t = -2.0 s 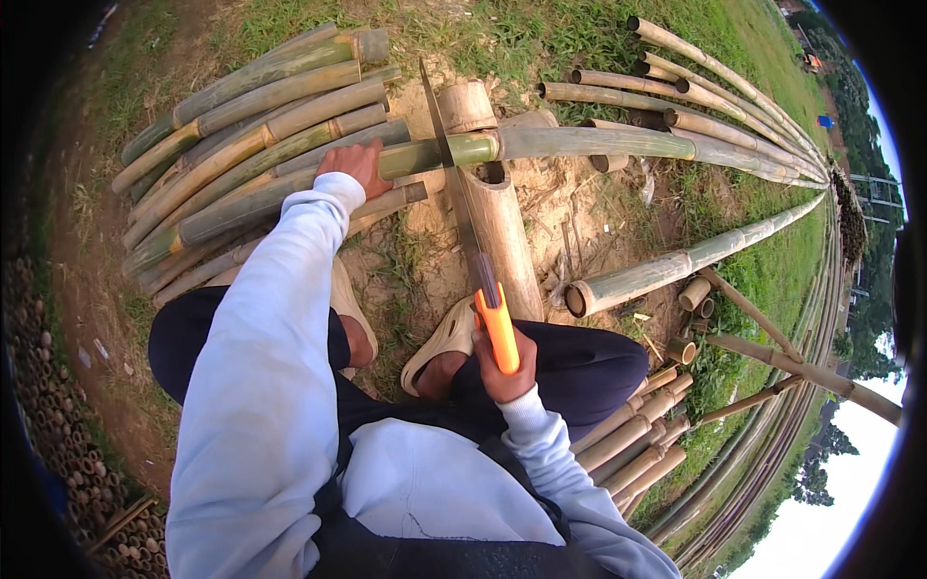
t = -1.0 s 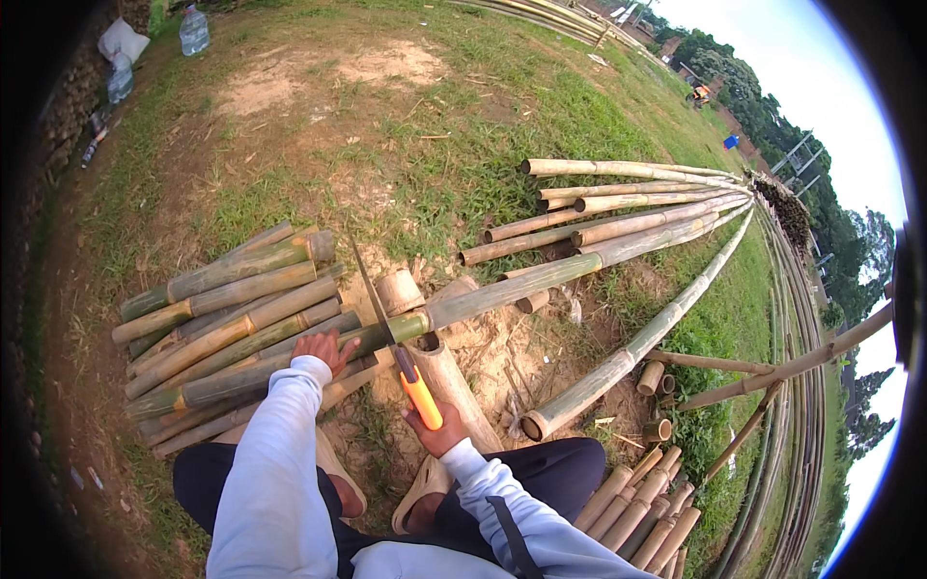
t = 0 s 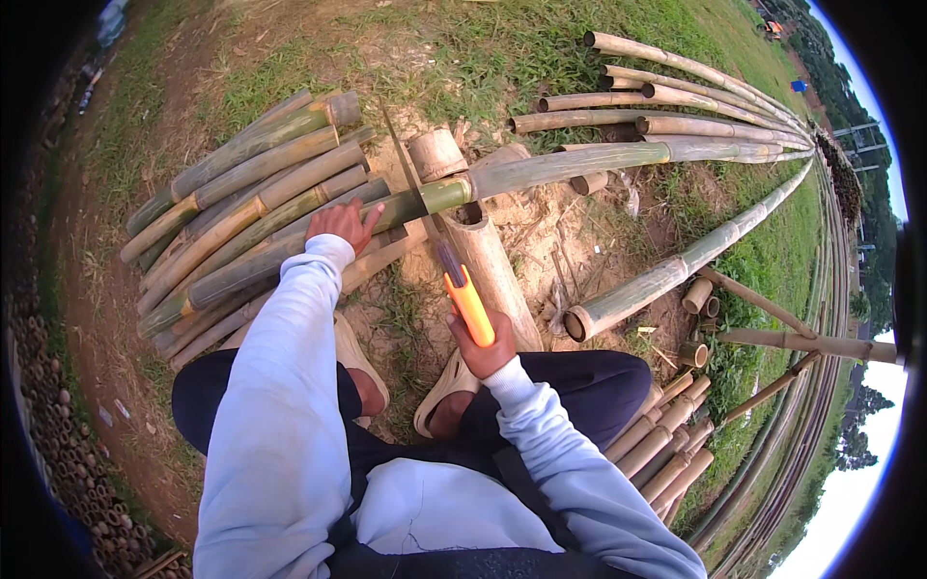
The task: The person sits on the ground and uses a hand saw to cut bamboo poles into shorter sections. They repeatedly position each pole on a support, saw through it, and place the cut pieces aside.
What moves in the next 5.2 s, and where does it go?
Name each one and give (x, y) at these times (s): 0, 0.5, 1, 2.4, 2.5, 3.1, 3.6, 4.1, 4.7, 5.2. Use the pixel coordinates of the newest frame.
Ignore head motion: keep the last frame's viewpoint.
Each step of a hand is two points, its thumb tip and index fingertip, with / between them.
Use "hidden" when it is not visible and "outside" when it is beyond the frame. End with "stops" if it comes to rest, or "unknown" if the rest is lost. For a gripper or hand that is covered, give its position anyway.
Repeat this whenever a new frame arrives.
hand saw with orange handle: (437, 243) (445, 285) (455, 342) (441, 273) (466, 326) (462, 320) (462, 325) (450, 297) (465, 323) (454, 298)
long green bamboo pole: (616, 156) (664, 154) (648, 143) (589, 148) (583, 150) stops
right hand: (451, 329)/(461, 337) (455, 363)/(458, 352) (469, 406)/(472, 395) (464, 361)/(472, 354) (487, 419)/(491, 397) (482, 407)/(483, 397) (482, 419)/(486, 402) (467, 383)/(474, 381) (486, 418)/(490, 399) (476, 396)/(481, 384)

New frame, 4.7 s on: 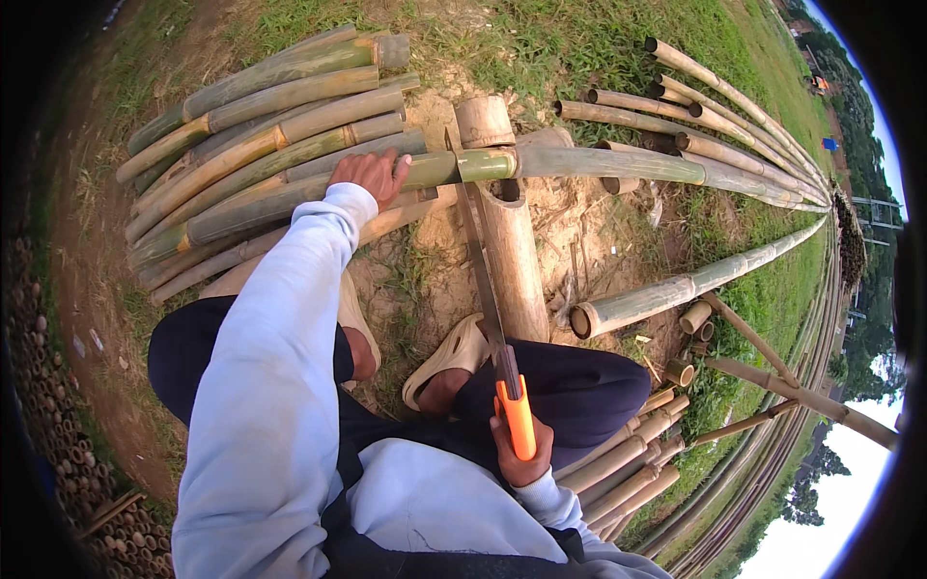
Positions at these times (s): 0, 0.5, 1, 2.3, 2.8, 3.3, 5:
hand saw with orange handle: (488, 304) (482, 276) (473, 238) (517, 228) (673, 285) (675, 285) (617, 261)
long green bamboo pole: (655, 166) (656, 167) (659, 168) (659, 165) (672, 170) (665, 165) (602, 160)
short green bamboo section: (278, 204) (276, 206) (276, 201) (247, 124) (254, 118) stops
thin tan bamboo stick: (380, 207) (380, 207) (380, 207) (380, 207) (380, 207) (380, 207) (245, 261)
left hand: (405, 159)/(385, 166) (402, 159)/(382, 166) (403, 157)/(382, 162) (373, 99)/(364, 79) (486, 178)/(447, 130) (473, 167)/(447, 158) (296, 239)/(274, 218)
right hand: (490, 407)/(498, 387) (483, 382)/(489, 370) (475, 335)/(481, 335) (514, 361)/(516, 360) (622, 397)/(615, 392) (629, 398)/(619, 396) (601, 394)/(602, 379)

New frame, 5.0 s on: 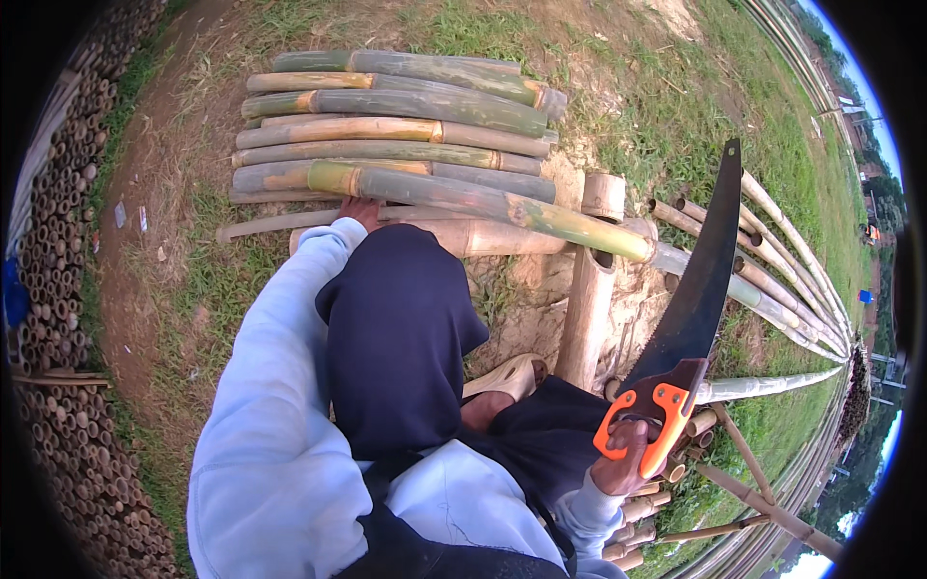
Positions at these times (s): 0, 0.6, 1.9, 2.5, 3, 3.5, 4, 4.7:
hand saw with orange handle: (687, 326) (696, 330) (719, 340) (707, 348) (709, 341) (704, 355) (702, 352) (671, 318)
long green bamboo pole: (663, 256) (663, 256) (663, 256) (663, 256) (663, 256) (663, 256) (675, 255) (623, 230)
thin tan bamboo stick: (362, 214) (313, 261) (542, 210) (576, 213) (577, 208) (590, 213) (559, 203) (436, 176)
left hand: (399, 220)/(382, 192) (317, 266)/(304, 245) (517, 216)/(512, 190) (504, 208)/(504, 180) (512, 213)/(507, 183) (562, 225)/(543, 193) (550, 235)/(547, 201) (447, 205)/(454, 168)
right hand: (649, 425)/(649, 416) (649, 423)/(639, 425) (661, 435)/(649, 437) (658, 424)/(644, 426) (656, 422)/(645, 422) (653, 433)/(638, 434) (652, 434)/(638, 436) (625, 423)/(614, 424)

